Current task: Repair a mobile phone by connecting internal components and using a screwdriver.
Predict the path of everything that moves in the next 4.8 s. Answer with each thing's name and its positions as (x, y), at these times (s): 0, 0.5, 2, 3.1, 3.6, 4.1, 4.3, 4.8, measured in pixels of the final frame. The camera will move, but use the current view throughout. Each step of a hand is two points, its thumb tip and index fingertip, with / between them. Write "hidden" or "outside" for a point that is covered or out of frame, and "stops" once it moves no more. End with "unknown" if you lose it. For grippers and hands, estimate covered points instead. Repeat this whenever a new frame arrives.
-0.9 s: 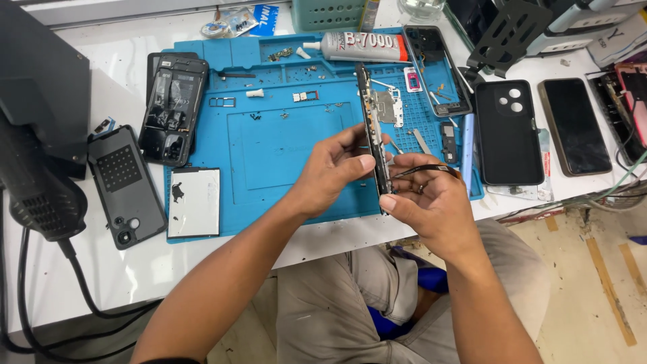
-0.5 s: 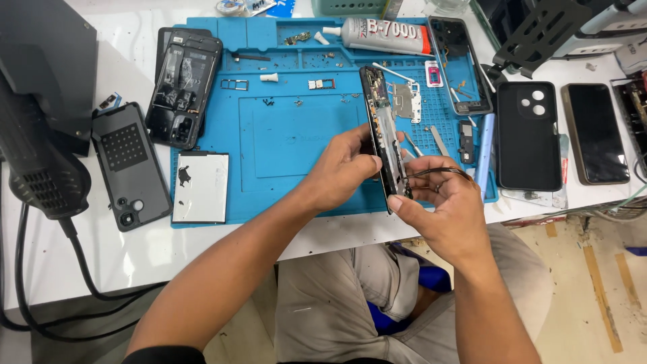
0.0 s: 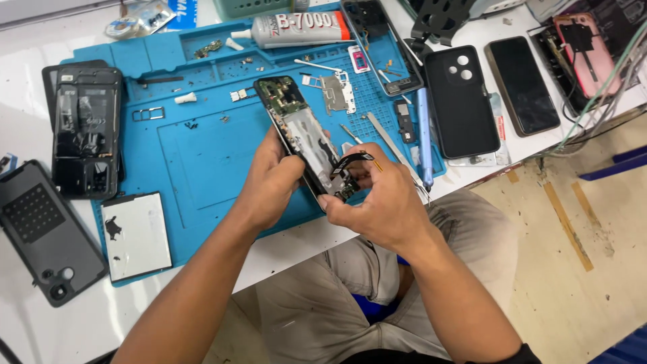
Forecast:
phone midframe with circuit board: (306, 139) (311, 144) (304, 137) (305, 139) (316, 135) (364, 117) (363, 120) (358, 118)
phone display panel with orange flex cable: (292, 148) (293, 156) (284, 148) (274, 155) (280, 143) (284, 140) (279, 137) (261, 126)
left hand: (299, 168)/(317, 126) (306, 169)/(329, 137) (296, 165)/(310, 142) (288, 169)/(292, 168) (285, 163)/(293, 152) (279, 152)/(304, 110) (275, 147)/(298, 108) (260, 137)/(275, 95)
right hand: (321, 202)/(344, 163) (324, 210)/(344, 163) (328, 207)/(357, 142) (330, 223)/(355, 155) (336, 219)/(359, 155) (392, 190)/(379, 151) (391, 191)/(365, 153) (382, 180)/(383, 160)

